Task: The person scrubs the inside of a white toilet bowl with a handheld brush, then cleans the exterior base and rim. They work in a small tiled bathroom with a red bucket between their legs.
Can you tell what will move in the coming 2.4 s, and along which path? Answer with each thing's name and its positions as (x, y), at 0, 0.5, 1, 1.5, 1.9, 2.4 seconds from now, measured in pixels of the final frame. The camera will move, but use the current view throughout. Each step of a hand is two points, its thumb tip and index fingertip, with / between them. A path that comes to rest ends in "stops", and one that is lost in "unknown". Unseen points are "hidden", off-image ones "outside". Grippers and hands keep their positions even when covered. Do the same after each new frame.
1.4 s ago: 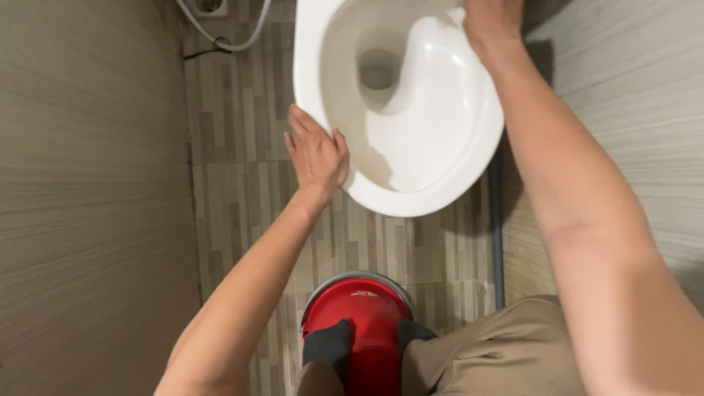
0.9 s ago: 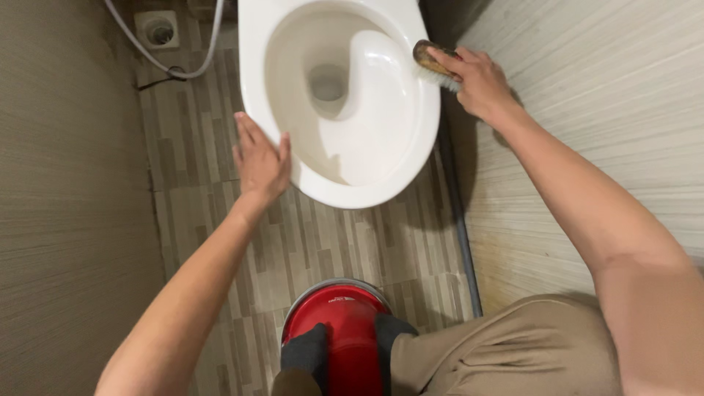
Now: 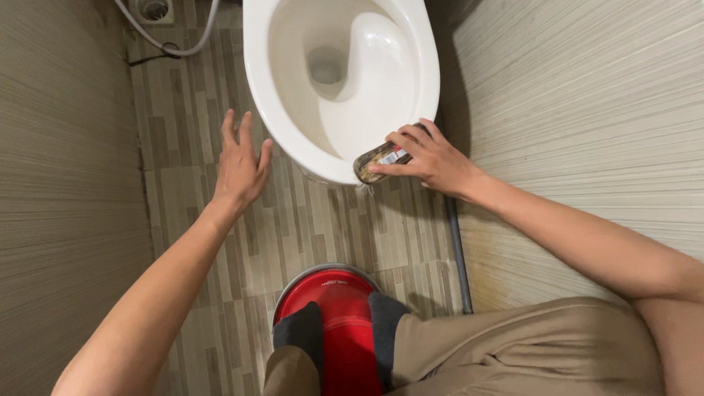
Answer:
wooden scrub brush with white bristles: (388, 158) (379, 183) (378, 184) (372, 157) (374, 122) (335, 113)
left hand: (269, 142)/(246, 113) (265, 148)/(248, 119) (257, 149)/(241, 125) (250, 154)/(234, 133) (246, 159)/(236, 144) (241, 163)/(235, 151)
right hand: (415, 156)/(376, 167) (406, 168)/(371, 191) (399, 174)/(372, 195) (385, 158)/(357, 169) (376, 130)/(343, 135) (347, 123)/(311, 133)

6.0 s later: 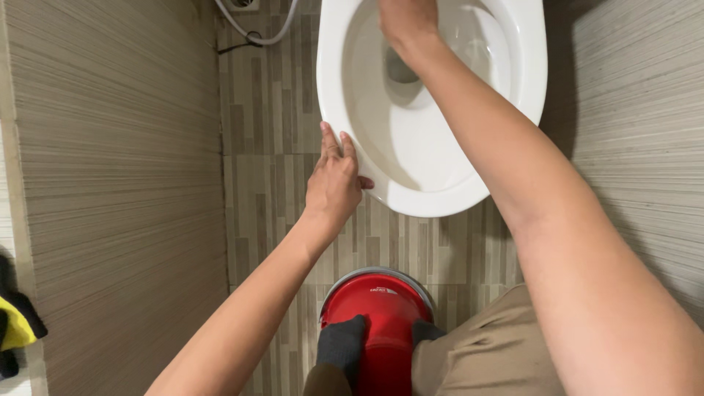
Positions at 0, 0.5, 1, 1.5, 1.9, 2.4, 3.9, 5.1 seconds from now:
wooden scrub brush with white bristles: hidden hidden hidden (523, 71) (522, 81) (499, 175) (361, 112) (359, 53)
left hand: (363, 178)/(340, 133) (364, 176)/(338, 131) (362, 181)/(337, 133) (365, 182)/(338, 130) (364, 183)/(337, 130) (363, 183)/(334, 130) (350, 173)/(341, 134) (329, 161)/(337, 136)

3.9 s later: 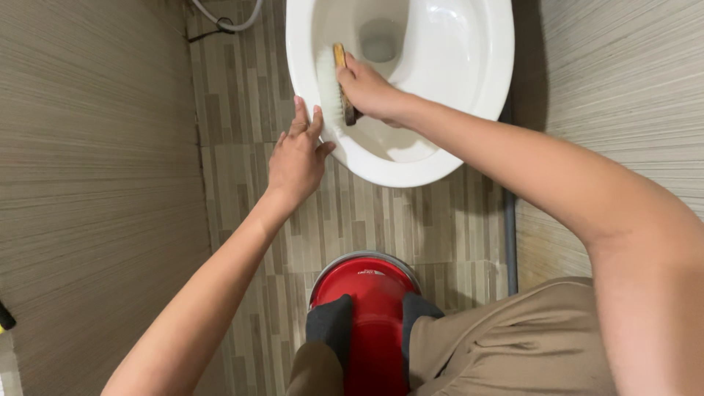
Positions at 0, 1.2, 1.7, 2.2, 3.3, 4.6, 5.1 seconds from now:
wooden scrub brush with white bristles: (338, 85) (332, 25) (345, 24) hidden hidden hidden (508, 34)
left hand: (330, 146)/(318, 107) (308, 134)/(315, 109) (313, 125)/(313, 106) (313, 126)/(309, 98) (312, 126)/(308, 99) (328, 138)/(320, 105) (331, 144)/(324, 113)
right hand: (341, 70)/(330, 70) outside/(324, 16) outside/(336, 7) (339, 4)/(332, 15) unknown

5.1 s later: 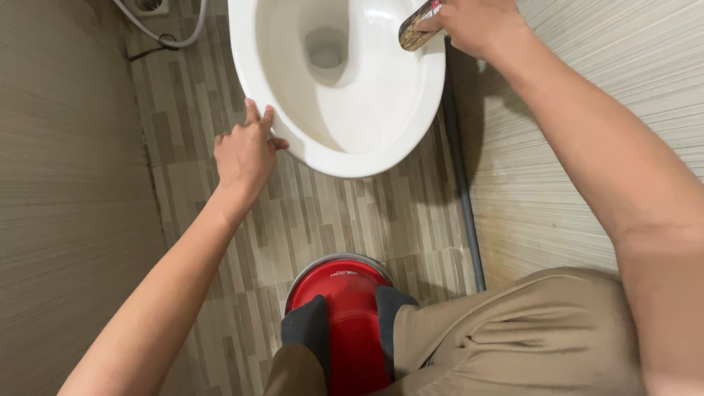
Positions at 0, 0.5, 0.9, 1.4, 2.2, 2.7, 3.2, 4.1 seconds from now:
wooden scrub brush with white bristles: (429, 20) (429, 34) (431, 26) (424, 37) (423, 49) (411, 92) (371, 146) (449, 85)
left hand: (281, 142)/(269, 113) (275, 140)/(267, 111) (279, 140)/(267, 110) (281, 141)/(268, 110) (270, 142)/(266, 111) (271, 140)/(266, 110) (272, 140)/(254, 107) (274, 136)/(248, 111)
right hand: (449, 29)/(416, 26) (443, 45)/(414, 51) (442, 33)/(414, 37) (431, 47)/(413, 48) (429, 52)/(407, 57) (420, 102)/(393, 100) (364, 151)/(348, 120) (449, 110)/(440, 59)

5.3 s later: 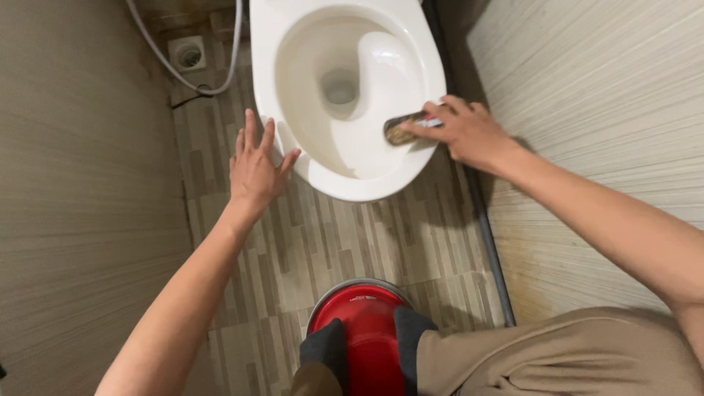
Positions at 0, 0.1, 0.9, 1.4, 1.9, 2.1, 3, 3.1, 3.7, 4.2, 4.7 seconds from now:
wooden scrub brush with white bristles: (419, 124) (423, 124) (453, 63) (435, 57) (447, 59) (451, 60) (416, 163) (440, 140) (445, 101) (437, 108) (435, 110)
left hand: (300, 156)/(271, 121) (301, 159)/(269, 120) (300, 172)/(267, 123) (295, 171)/(268, 125) (288, 173)/(270, 124) (292, 175)/(269, 129) (298, 161)/(269, 119) (310, 170)/(267, 121) (326, 183)/(267, 124) (358, 203)/(377, 167) (413, 164)/(436, 147)
right hand: (458, 139)/(408, 126) (459, 139)/(411, 126) (473, 86)/(440, 54) (455, 76)/(421, 53) (447, 32)/(446, 40) (453, 41)/(448, 43) (426, 161)/(432, 150) (439, 147)/(456, 126) (441, 126)/(464, 99) (434, 132)/(457, 108) (434, 131)/(450, 111)

